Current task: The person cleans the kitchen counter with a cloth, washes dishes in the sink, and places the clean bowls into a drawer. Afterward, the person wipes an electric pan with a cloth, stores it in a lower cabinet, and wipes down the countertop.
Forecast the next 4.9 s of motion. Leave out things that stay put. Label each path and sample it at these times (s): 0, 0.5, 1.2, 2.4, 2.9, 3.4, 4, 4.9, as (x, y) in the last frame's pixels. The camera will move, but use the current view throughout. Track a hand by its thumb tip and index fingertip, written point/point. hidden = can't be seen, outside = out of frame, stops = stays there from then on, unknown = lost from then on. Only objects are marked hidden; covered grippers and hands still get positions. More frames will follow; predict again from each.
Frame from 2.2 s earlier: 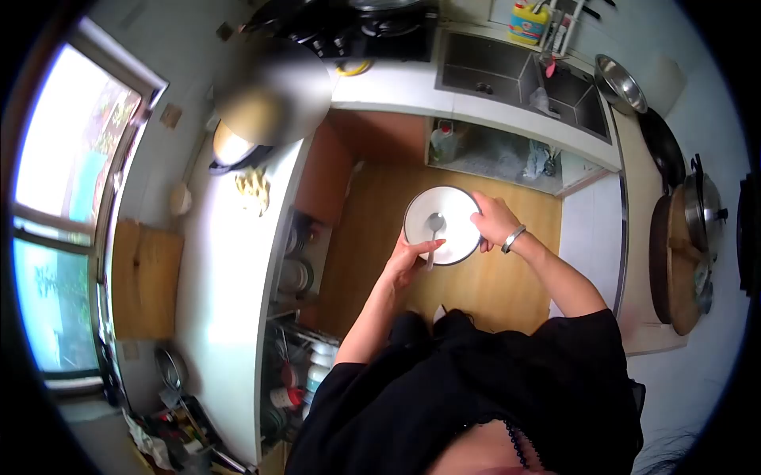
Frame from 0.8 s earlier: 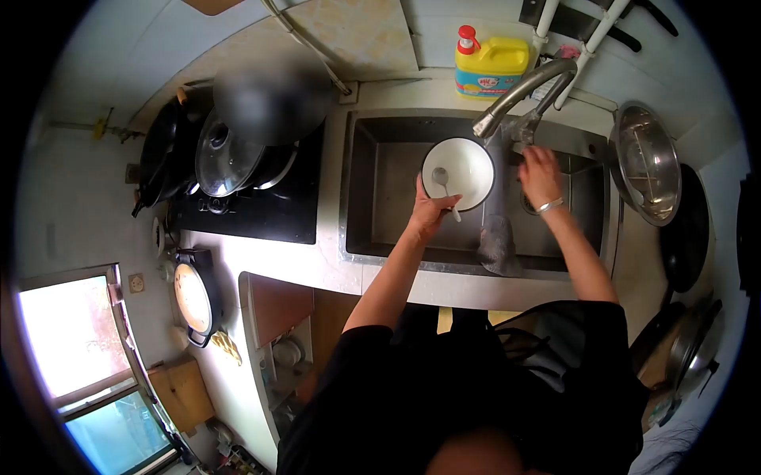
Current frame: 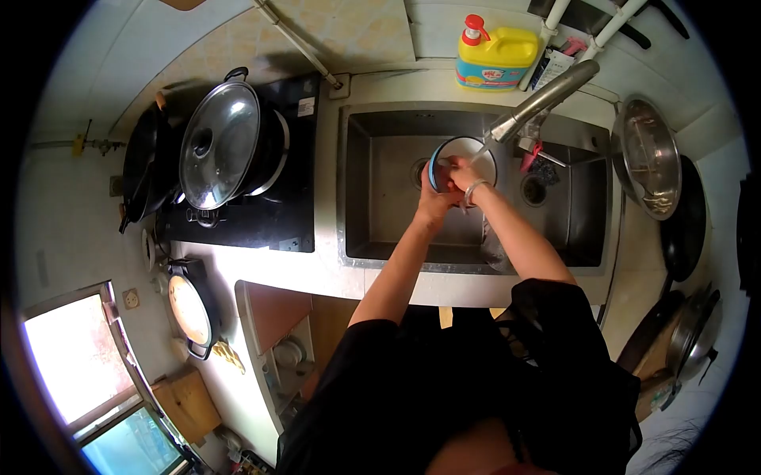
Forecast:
blue bowl with white interior: (461, 170) (455, 183) (442, 194) (438, 200) stops
metal spoon: (460, 197) (458, 177) (459, 191) (453, 192) (449, 190) (445, 188) (514, 193) (530, 188)
steel wool scrubber: (545, 171) (545, 171) (545, 171) (545, 171) (545, 171) (545, 171) (539, 175) (529, 166)
left hand: (463, 196)/(439, 160) (454, 205)/(433, 172) (442, 213)/(425, 188) (431, 211)/(418, 199) (447, 179)/(457, 182) (446, 182)/(449, 187) (517, 192)/(524, 187) (536, 192)/(540, 191)
right hand: (443, 164)/(444, 170) (453, 175)/(458, 172) (450, 187)/(456, 182) (456, 191)/(455, 187) (453, 185)/(455, 182) (467, 187)/(467, 181) (540, 182)/(549, 169) (541, 173)/(544, 170)

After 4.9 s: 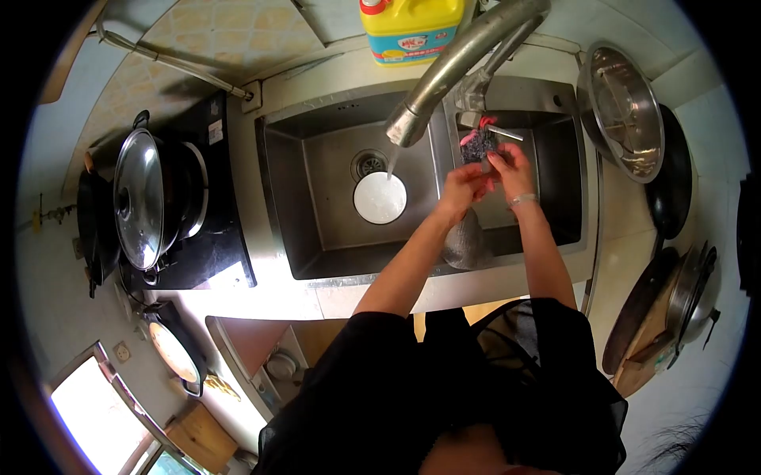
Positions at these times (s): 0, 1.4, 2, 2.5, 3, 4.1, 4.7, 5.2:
blue bowl with white interior: (379, 197) (379, 197) (379, 197) (379, 197) (379, 197) (381, 197) (386, 183) (359, 159)
metal spoon: (480, 176) (428, 180) (397, 211) (390, 211) (389, 179) hidden hidden hidden
steel wool scrubber: (478, 146) (497, 145) stops
left hand: (488, 179)/(494, 178) (423, 170)/(428, 179) (395, 188)/(401, 176) (386, 184)/(391, 169) (389, 187)/(390, 176) (370, 208)/(371, 207) (371, 200)/(363, 186) (360, 181)/(332, 149)
right hand: (492, 155)/(496, 150) (503, 159)/(511, 146) (404, 175)/(400, 173) (396, 177)/(389, 176) (389, 175)/(386, 179) (393, 174)/(397, 170) (399, 185)/(401, 178) (397, 164)/(394, 160)

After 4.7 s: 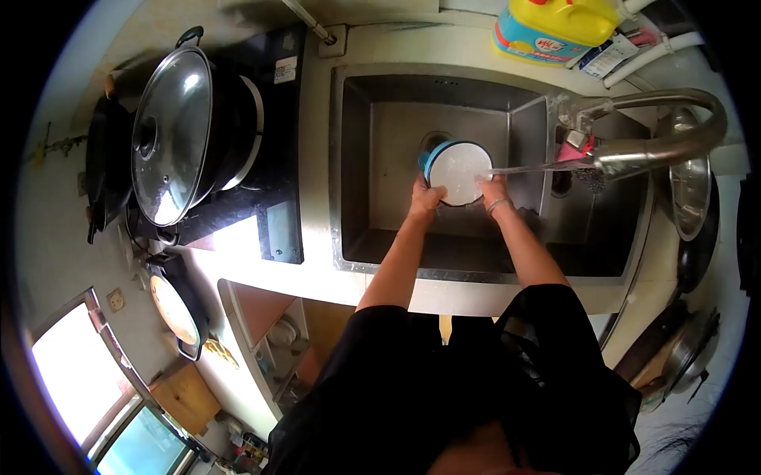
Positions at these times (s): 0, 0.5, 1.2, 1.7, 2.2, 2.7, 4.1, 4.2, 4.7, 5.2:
blue bowl with white interior: (458, 173) (463, 148) (521, 170) (407, 224) (411, 335) (394, 344) (307, 454) (311, 455) (323, 450) (327, 446)
metal spoon: hidden hidden hidden hidden hidden (274, 410) (430, 463) (428, 459) (403, 464) (403, 464)
left hand: (445, 189)/(437, 172) (464, 172)/(443, 128) (516, 199)/(533, 155) (457, 247)/(493, 217) (435, 338)/(419, 333) (287, 409)/(288, 403) (431, 463)/(432, 462) (429, 460)/(430, 459) (404, 465)/(403, 463) (404, 465)/(404, 463)
right hand: (474, 180)/(476, 172) (485, 160)/(483, 154) (591, 166)/(593, 165) (537, 228)/(548, 184) (493, 140)/(497, 120) (459, 336)/(441, 383) (300, 459)/(299, 451) (305, 461)/(303, 451) (322, 455)/(314, 447) (329, 450)/(316, 446)

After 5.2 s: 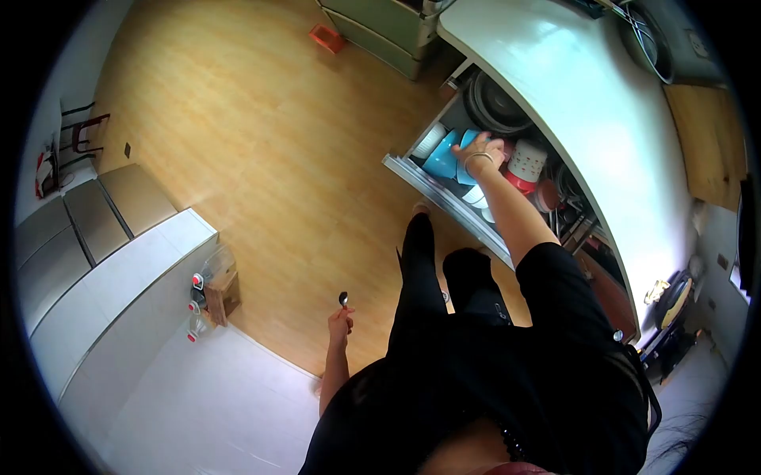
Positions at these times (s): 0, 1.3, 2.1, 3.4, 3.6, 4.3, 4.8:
blue bowl with white interior: (472, 157) (545, 221) (547, 229) (521, 207) (507, 192) (483, 188) (490, 195)
metal spoon: (344, 304) (477, 168) (462, 158) (474, 167) (468, 164) (475, 167) (502, 172)
small white bowl: (476, 196) (478, 186) (467, 178) (468, 173) stops
left hand: (344, 308)/(353, 312) (484, 182)/(476, 178) (466, 168)/(460, 167) (477, 179)/(474, 180) (474, 175)/(470, 178) (476, 176)/(474, 175) (502, 184)/(502, 175)
right hand: (456, 148)/(492, 134) (564, 226)/(569, 216) (567, 236)/(571, 225) (525, 213)/(545, 199) (505, 196)/(533, 181) (479, 189)/(505, 178) (504, 199)/(524, 189)

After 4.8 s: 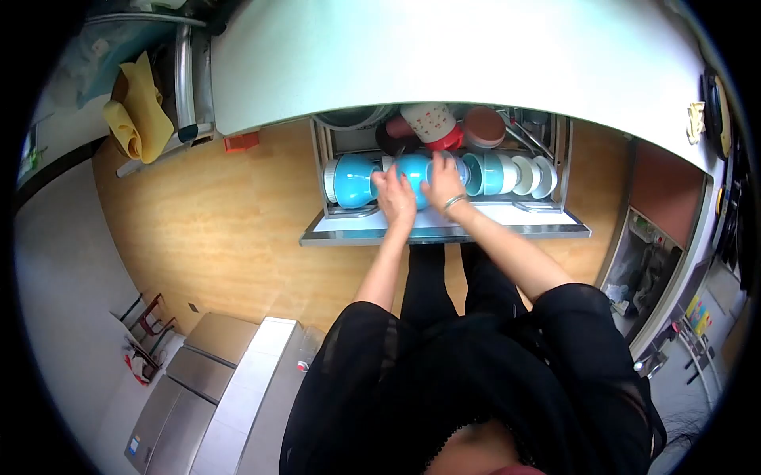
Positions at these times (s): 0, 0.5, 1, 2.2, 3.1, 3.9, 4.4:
metal spoon: (394, 162) (500, 149) hidden hidden hidden hidden hidden
pull-out dish rack drawer: (445, 192) (445, 192) (445, 192) (430, 183) (482, 181) hidden hidden
yellow cloth: (696, 122) (696, 122) (696, 122) (696, 122) (696, 122) (692, 150) (730, 185)
left hand: (402, 174)/(397, 164) (467, 190)/(457, 169) (422, 241)/(426, 237) (414, 230)/(417, 231) (439, 217)/(440, 216) (644, 166)/(636, 160) (720, 129)/(711, 112)
right hand: (422, 180)/(439, 150) (515, 121)/(511, 121) (519, 89)/(520, 80) (524, 101)/(530, 93) (654, 284)/(654, 277) (687, 142)/(696, 135) unknown

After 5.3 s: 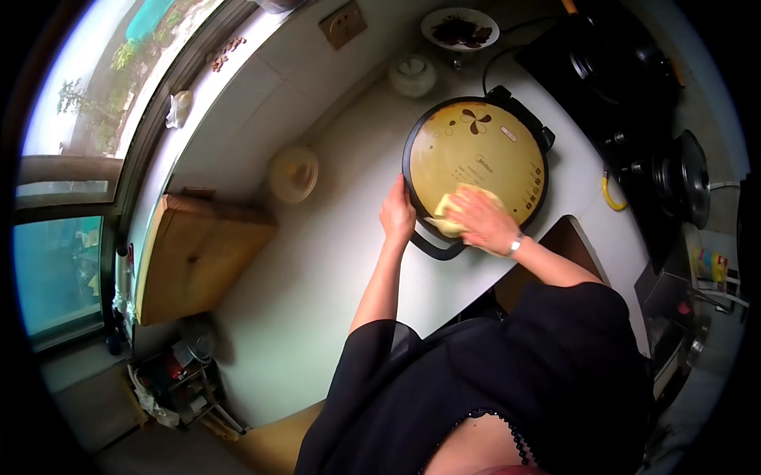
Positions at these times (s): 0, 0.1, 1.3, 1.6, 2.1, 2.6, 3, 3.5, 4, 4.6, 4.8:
yellow cloth: (464, 210) (520, 192) (525, 160) (509, 212) (460, 236) (420, 229) (447, 222) (464, 141) (549, 123) (488, 83) (504, 53)
left hand: (404, 191)/(399, 175) (405, 190)/(403, 176) (404, 191)/(400, 181) (405, 192)/(402, 184) (393, 193)/(395, 185) (394, 204)/(399, 196) (412, 206)/(400, 196) (423, 200)/(419, 177) (414, 200)/(416, 175) (413, 201)/(414, 177) (407, 208)/(409, 183)
right hand: (468, 226)/(452, 203) (510, 186)/(504, 163) (525, 151)/(529, 127) (502, 218)/(504, 190) (464, 241)/(453, 226) (428, 255)/(420, 232) (444, 239)/(430, 229) (475, 128)/(459, 118) (558, 105)/(558, 105) (488, 71)/(493, 68) (504, 37)/(507, 35)

